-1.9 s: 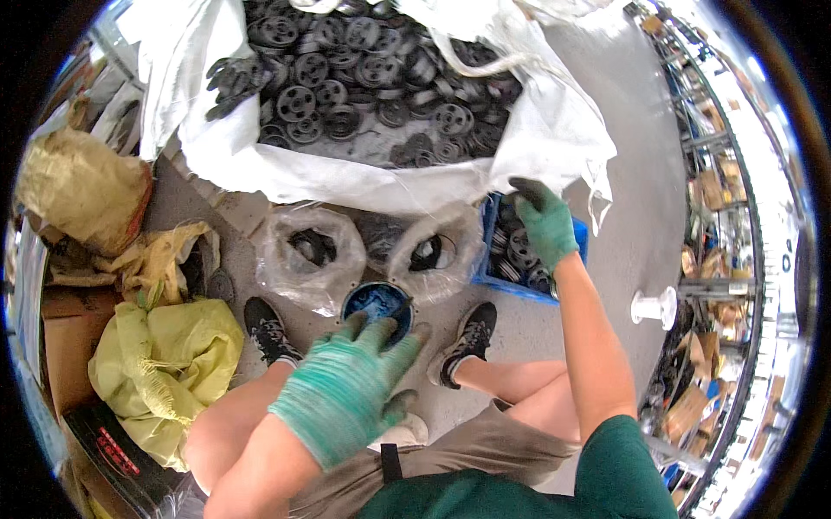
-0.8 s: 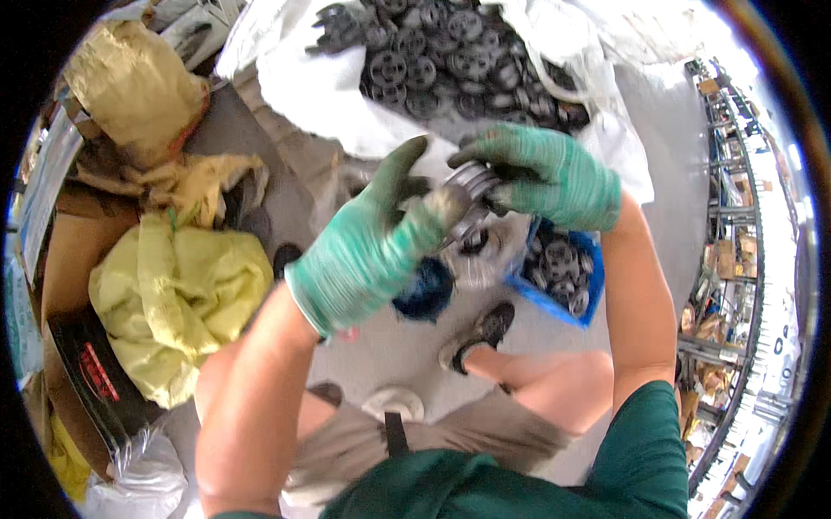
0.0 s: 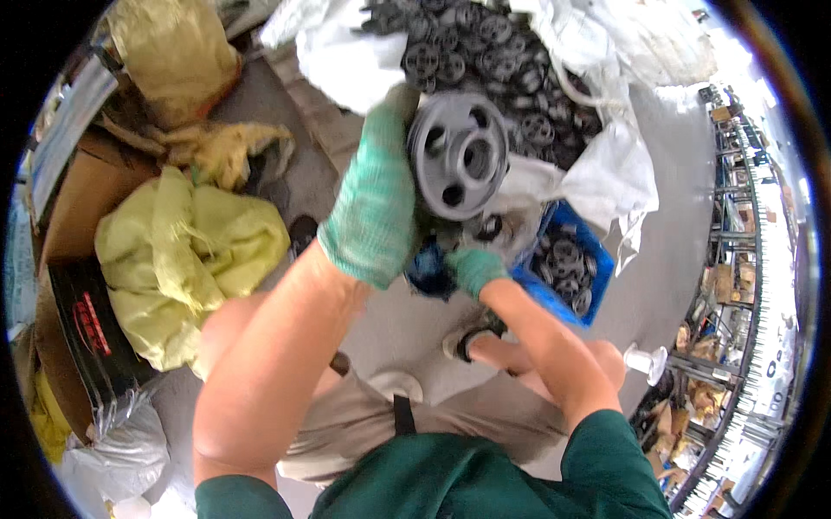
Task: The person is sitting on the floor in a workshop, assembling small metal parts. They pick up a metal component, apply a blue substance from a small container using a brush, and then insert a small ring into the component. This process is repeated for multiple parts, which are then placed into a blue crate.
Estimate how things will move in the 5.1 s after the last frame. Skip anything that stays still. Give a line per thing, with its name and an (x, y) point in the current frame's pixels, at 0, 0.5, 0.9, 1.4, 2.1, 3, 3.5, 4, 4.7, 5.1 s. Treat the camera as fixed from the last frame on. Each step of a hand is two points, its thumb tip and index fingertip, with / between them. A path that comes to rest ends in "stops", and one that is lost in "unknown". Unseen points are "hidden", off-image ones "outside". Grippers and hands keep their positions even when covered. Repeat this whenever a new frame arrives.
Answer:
grooved metal piston with holes: (458, 154) (463, 162) (472, 178) (499, 219) (514, 243) (436, 137) (470, 149) (522, 201) (489, 200) (487, 213)
small brush with blue-coated tip: (466, 251) (464, 241) (588, 221) (571, 231) (562, 254) (451, 296) stops
thin black ring: hidden hidden hidden hidden hidden hidden (512, 241) (547, 201) (504, 189) (488, 190)
left hand: (397, 83)/(466, 104) (398, 74)/(485, 110) (444, 128)/(467, 128) (466, 152)/(506, 185) (538, 259)/(508, 184) (412, 109)/(410, 93) (475, 142)/(433, 105) (548, 240)/(495, 153) (492, 197)/(471, 158) (458, 173)/(478, 169)
right hand: (456, 268)/(453, 265) (465, 249)/(464, 236) (609, 233)/(592, 214) (583, 248)/(567, 230) (582, 267)/(572, 256) (508, 253)/(506, 246) (517, 242)/(516, 231) (557, 234)/(563, 213) (526, 232)/(531, 201) (521, 233)/(529, 180)

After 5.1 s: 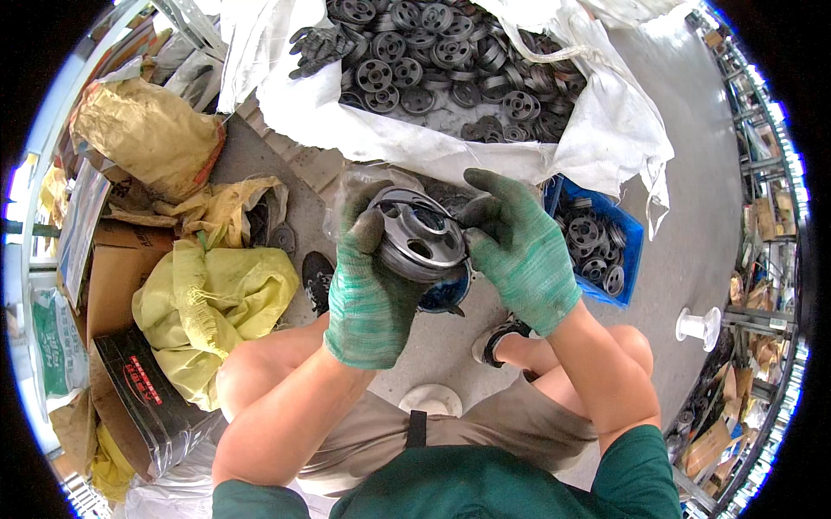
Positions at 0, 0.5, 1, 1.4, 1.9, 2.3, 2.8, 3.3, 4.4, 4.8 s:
grooved metal piston with holes: (418, 235) (451, 286) (440, 293) (390, 190) (232, 154) (234, 169) (345, 191) (390, 191) (384, 203) (406, 241)
thin black ring: (418, 208) (450, 233) (437, 262) hidden hidden hidden hidden hidden hidden hidden
thin black ring: hidden hidden hidden hidden hidden hidden (421, 153) (412, 170) (389, 185) (408, 208)
left hand: (363, 209)/(405, 188) (418, 246)/(455, 210) (423, 291)/(429, 198) (323, 174)/(371, 146) (180, 176)/(211, 146) (214, 174)/(224, 142) (362, 216)/(328, 141) (414, 222)/(374, 143) (348, 188)/(371, 157) (352, 205)/(402, 176)
right hand: (476, 241)/(471, 179) (482, 224)/(475, 180) (490, 276)/(467, 232) (449, 231)/(434, 185) (394, 203)/(406, 191) (388, 198)/(395, 195) (454, 190)/(443, 175) (455, 224)/(451, 201) (450, 214)/(448, 158) (461, 216)/(444, 161)

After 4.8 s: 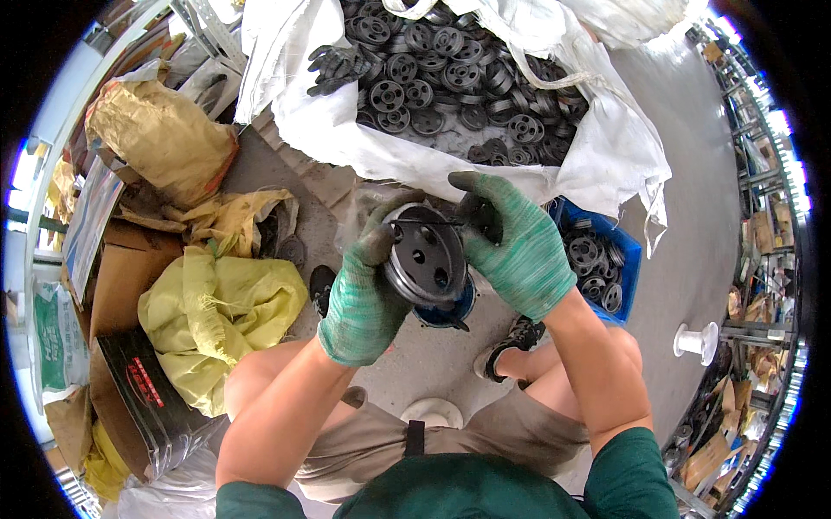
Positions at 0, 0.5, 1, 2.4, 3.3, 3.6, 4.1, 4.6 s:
grooved metal piston with holes: (425, 256) (432, 293) (479, 310) hidden hidden hidden hidden hidden
grooved metal piston with holes: hidden hidden hidden hidden (491, 119) (448, 227) (389, 224) (370, 224)
small brush with blue-coated tip: (460, 324) (460, 324) (460, 324) (460, 324) (460, 324) (460, 324) (460, 320) (466, 260)
thin black ring: (426, 226) (432, 252) hidden hidden hidden hidden hidden hidden
left hand: (379, 221)/(421, 196) (400, 279)/(441, 206) (483, 334)/(461, 235) (427, 333)/(434, 278) (414, 296)/(402, 223) (441, 266)/(442, 161) (335, 140)/(429, 170) (325, 195)/(389, 204)
right hand: (472, 235)/(459, 184) (494, 253)/(480, 214) (491, 322)/(485, 289) (525, 131)/(527, 124) (502, 116)/(509, 110) (459, 190)/(467, 190) (474, 335)/(458, 318) (487, 242)/(481, 243)

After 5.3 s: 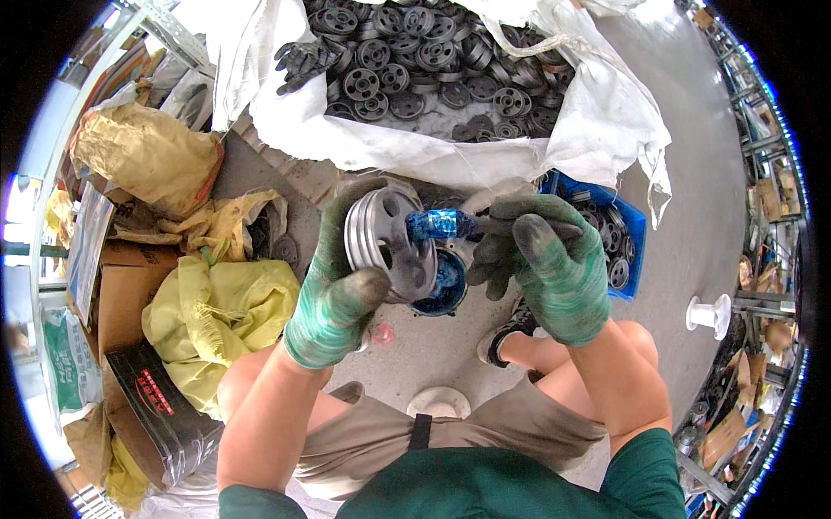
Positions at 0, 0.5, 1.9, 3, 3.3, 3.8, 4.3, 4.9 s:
grooved metal piston with holes: (391, 244) (392, 274) (346, 223) (379, 220) (409, 228) (395, 236) (393, 245) (429, 294)
small brush with blue-coated tip: (473, 226) (472, 274) hidden hidden (462, 304) stops
thin black ring: hidden hidden hidden (521, 204) (454, 203) (422, 223) (397, 224) (428, 242)
left hand: (380, 286)/(380, 188) (324, 225)/(421, 243) (305, 229)/(327, 189) (389, 241)/(359, 178) (428, 265)/(390, 183) (410, 256)/(372, 198) (356, 234)/(381, 197) (394, 279)/(430, 221)
right hand: (523, 220)/(493, 209) (520, 300)/(510, 269) (478, 287)/(478, 273) (527, 207)/(525, 204) (485, 248)/(487, 226) (442, 288)/(440, 265) (457, 250)/(446, 199) (468, 240)/(459, 191)

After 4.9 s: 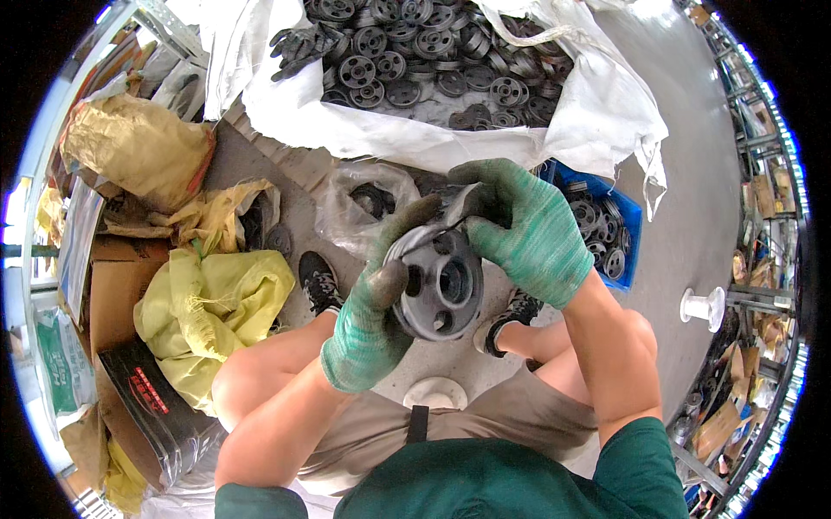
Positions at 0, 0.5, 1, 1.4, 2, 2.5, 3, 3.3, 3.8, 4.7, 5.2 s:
grooved metal piston with holes: (435, 282) (424, 302) (335, 201) (189, 173) (163, 199) (174, 199) (333, 208) (368, 207) (363, 212) (405, 273) (414, 295)
thin black ring: (432, 228) (418, 268) hidden hidden hidden hidden hidden hidden hidden hidden hidden
thin black ring: hidden hidden hidden hidden hidden (379, 186) (368, 181) (404, 184) (375, 201) (398, 224) (409, 262)
left hand: (402, 265)/(434, 207) (398, 317)/(426, 209) (275, 188)/(337, 160) (135, 196)/(177, 148) (125, 214)/(163, 168) (138, 217)/(175, 168) (334, 227)/(322, 151) (386, 235)/(353, 153) (352, 213)/(340, 168) (351, 247)/(412, 202) (402, 310)/(402, 193)
right hand: (472, 226)/(463, 176) (490, 259)/(473, 207) (383, 251)/(373, 191) (396, 193)/(403, 181) (395, 188)/(398, 188) (392, 180)/(398, 181) (400, 240)/(401, 209) (424, 255)/(424, 230) (435, 230)/(431, 196) (449, 222)/(428, 172) (473, 275)/(445, 231)

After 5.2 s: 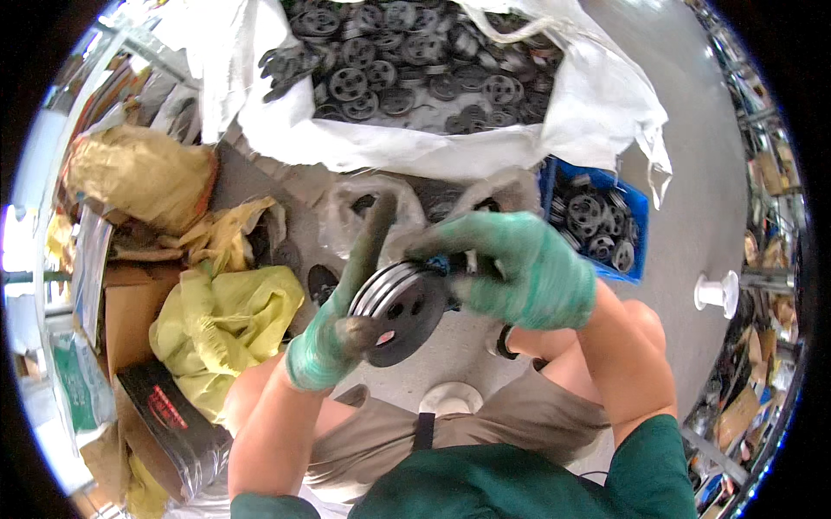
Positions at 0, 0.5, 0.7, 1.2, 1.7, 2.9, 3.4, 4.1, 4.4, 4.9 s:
grooved metal piston with holes: (399, 313) (551, 255) (609, 202) hidden hidden hidden hidden hidden hidden hidden
grooved metal piston with holes: hidden hidden hidden hidden hidden hidden (456, 111) (322, 238) (314, 247) (309, 245)
small brush with blue-coated tip: (462, 300) (462, 300) (462, 300) (462, 300) (462, 300) (462, 300) (462, 300) (464, 295) (442, 286) (461, 224)
left hand: (377, 333)/(385, 210) (421, 334)/(435, 254) (427, 334)/(437, 257) (417, 344)/(426, 273) (378, 321)/(377, 255) (397, 308)/(398, 252) (401, 271)/(370, 203) (267, 246)/(325, 202) (259, 239)/(331, 212) (288, 256)/(300, 200)
right hand: (457, 288)/(425, 247) (558, 261)/(566, 247) (592, 214)/(596, 201) (523, 202)/(519, 195) (505, 92)/(516, 93) (484, 127)/(487, 125) (486, 126)/(466, 95) (483, 319)/(468, 285) (444, 295)/(440, 285) (495, 190)/(486, 195)

